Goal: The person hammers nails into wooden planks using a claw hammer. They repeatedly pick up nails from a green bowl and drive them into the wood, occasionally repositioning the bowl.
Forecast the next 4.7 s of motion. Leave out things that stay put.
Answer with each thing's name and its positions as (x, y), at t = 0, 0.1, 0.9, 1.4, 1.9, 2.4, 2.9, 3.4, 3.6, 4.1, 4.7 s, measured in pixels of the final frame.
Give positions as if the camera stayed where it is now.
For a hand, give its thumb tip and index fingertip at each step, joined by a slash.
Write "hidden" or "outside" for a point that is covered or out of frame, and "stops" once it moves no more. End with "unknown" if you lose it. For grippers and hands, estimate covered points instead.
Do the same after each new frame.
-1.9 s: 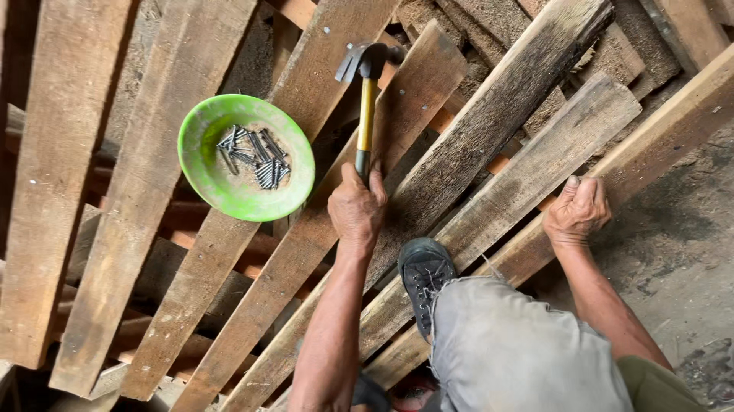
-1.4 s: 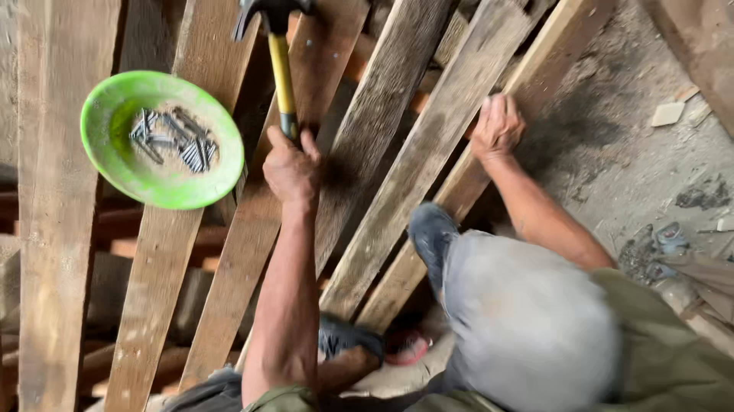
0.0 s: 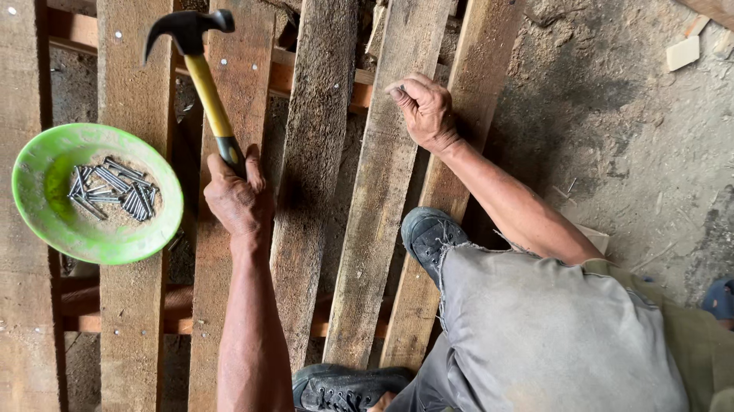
claw hammer with yellow handle: (206, 86) (217, 91) (373, 143) (391, 138) (363, 135) (373, 123) (379, 119) (390, 149) (363, 130) (385, 117) (417, 124)
steel nail: hidden hidden hidden hidden (476, 47) (470, 57) (454, 69) (443, 70) (450, 70) (427, 97) hidden
left hand: (251, 147)/(236, 170) (259, 155)/(239, 175) (359, 213)/(345, 209) (366, 200)/(354, 214) (349, 194)/(339, 203) (364, 186)/(351, 203) (374, 195)/(363, 206) (375, 206)/(363, 213) (356, 186)/(335, 186) (375, 185)/(354, 194) (391, 192)/(369, 201)
right hand: (392, 89)/(389, 96) (390, 91)/(383, 93) (390, 92)/(387, 95) (439, 73)/(438, 60) (482, 43)/(485, 28) (488, 47)/(478, 44) (464, 58)/(458, 62) (447, 65)/(439, 68) (445, 70)/(437, 68) (421, 95)/(422, 91) (422, 96)/(424, 114)

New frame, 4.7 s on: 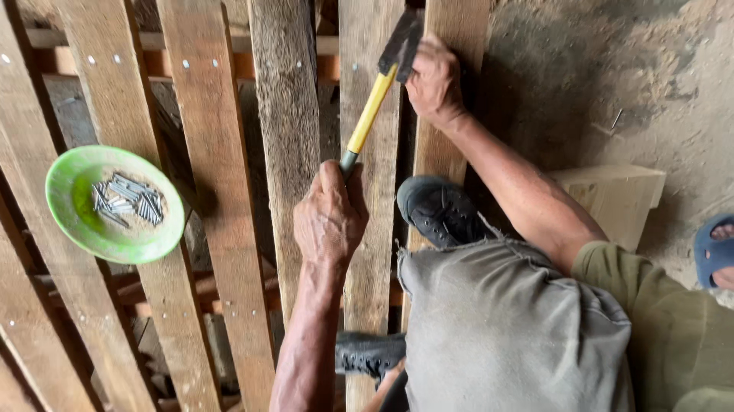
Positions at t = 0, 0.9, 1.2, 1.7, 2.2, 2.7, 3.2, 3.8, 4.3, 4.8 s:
claw hammer with yellow handle: (377, 94) (395, 117) (363, 88) (370, 112) (368, 107) (330, 96) (373, 123) (232, 313) (223, 358) (144, 406)
left hand: (361, 172)/(341, 184) (364, 187)/(350, 186) (350, 161)/(334, 177) (357, 180)/(350, 183) (359, 169)/(344, 175) (335, 174)/(326, 181) (361, 178)/(349, 186) (231, 361)/(219, 384) (258, 379)/(272, 381) (189, 398)/(209, 394)
right hand: (392, 57)/(401, 75) outside (475, 13)/(499, 12) (483, 11)/(506, 7) (476, 11)/(496, 9) (476, 8)/(497, 4) (476, 8)/outside outside (397, 31)/outside (282, 269)/(308, 269)

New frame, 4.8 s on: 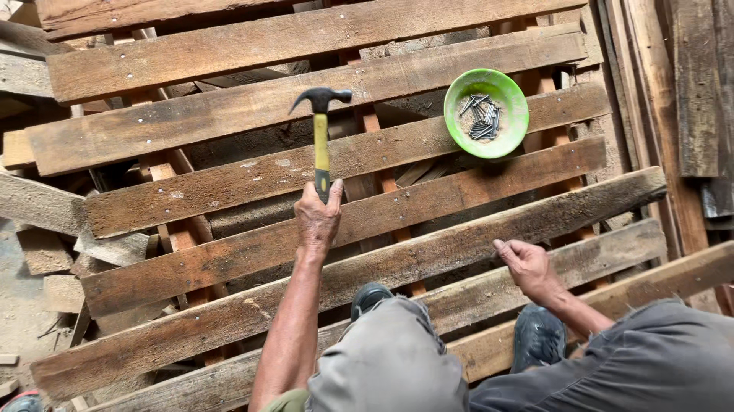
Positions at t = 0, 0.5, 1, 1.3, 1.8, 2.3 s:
claw hammer with yellow handle: (321, 137) (287, 219) (305, 247) (359, 196) (385, 222) (386, 222)
green bowl of nails: (486, 112) (486, 112) (479, 125) (417, 187) (393, 211) (396, 212)
left hand: (337, 179)/(326, 195) (316, 249)/(304, 268) (308, 282)/(297, 293) (359, 227)/(335, 233) (385, 250)/(363, 255) (389, 244)/(360, 251)
right hand: (497, 239)/(498, 259) (470, 166)/(484, 178) (501, 149)/(508, 140) (448, 186)/(445, 182) (426, 210)/(424, 209) (428, 213)/(422, 208)

